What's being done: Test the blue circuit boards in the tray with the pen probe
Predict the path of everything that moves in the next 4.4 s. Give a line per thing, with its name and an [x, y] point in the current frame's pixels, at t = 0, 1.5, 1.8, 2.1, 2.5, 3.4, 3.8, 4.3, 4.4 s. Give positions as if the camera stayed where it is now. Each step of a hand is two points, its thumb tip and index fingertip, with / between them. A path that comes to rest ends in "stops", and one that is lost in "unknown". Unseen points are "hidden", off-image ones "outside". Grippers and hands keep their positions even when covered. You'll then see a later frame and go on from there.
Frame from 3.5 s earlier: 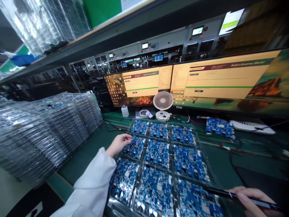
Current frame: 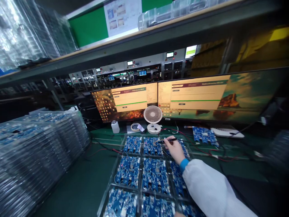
black marker-style pen: [168, 140] [172, 141] [199, 170] [207, 188] outside hidden hidden hidden hidden
black pen cap: hidden hidden [166, 190] [169, 194] [181, 207] hidden hidden hidden hidden
red, black and yellow test cable: [199, 154] [199, 154] [199, 154] [199, 154] [199, 154] [199, 154] [199, 154] [190, 153] [189, 153]
right hand: [163, 138]/[163, 139] [167, 137]/[167, 140] [189, 166]/[192, 170] [198, 181]/[200, 185] [218, 210]/outside unknown

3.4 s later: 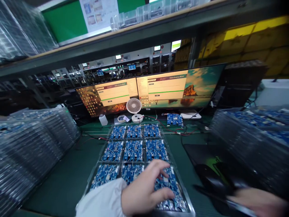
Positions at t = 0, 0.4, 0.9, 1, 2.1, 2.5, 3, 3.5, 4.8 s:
black marker-style pen: hidden hidden hidden hidden [205, 161] [204, 161] [207, 159] [179, 147] [191, 152]
red, black and yellow test cable: [163, 136] [163, 136] [162, 134] [162, 134] [160, 127] [159, 128] [165, 136] [167, 153] [172, 139]
left hand: [170, 187]/[171, 169] [131, 134]/[134, 131] [138, 129]/[136, 128] [138, 129]/[136, 128] [142, 121]/[140, 122] [143, 124]/[141, 123] [148, 136]/[148, 139] [159, 156]/[161, 158] [151, 130]/[153, 132]

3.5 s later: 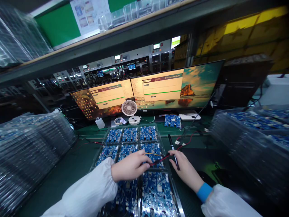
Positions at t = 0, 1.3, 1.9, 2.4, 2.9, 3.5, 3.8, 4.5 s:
black marker-style pen: [174, 153] [185, 159] [192, 152] [183, 151] [184, 152] [189, 153] [195, 152] [186, 154]
red, black and yellow test cable: [162, 159] [168, 142] [172, 145] [167, 141] [167, 137] [166, 137] [167, 137] [164, 137]
left hand: [149, 164]/[153, 165] [145, 134]/[147, 136] [148, 135]/[151, 137] [150, 130]/[151, 131] [151, 131]/[151, 131] [150, 132]/[151, 131] [165, 148]/[165, 143] [138, 132]/[142, 133]
right hand: [172, 157]/[169, 154] [184, 162]/[181, 163] [185, 155]/[185, 153] [181, 156]/[177, 153] [180, 155]/[180, 154] [184, 156]/[182, 158] [184, 156]/[187, 156] [178, 160]/[178, 160]

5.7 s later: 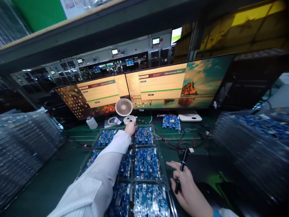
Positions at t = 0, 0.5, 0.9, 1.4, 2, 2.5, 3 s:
black marker-style pen: [182, 170] [180, 170] [175, 171] [192, 176] [214, 195] hidden hidden
left hand: [139, 126]/[136, 127] [137, 128]/[135, 127] [135, 128]/[133, 124] [128, 190]/[133, 179] [136, 211]/[142, 211] [138, 211]/[143, 208] [138, 211]/[145, 207]
right hand: [175, 180]/[174, 182] [175, 181]/[173, 183] [172, 179]/[165, 176] [188, 187]/[180, 174] [205, 206]/[200, 192] unknown

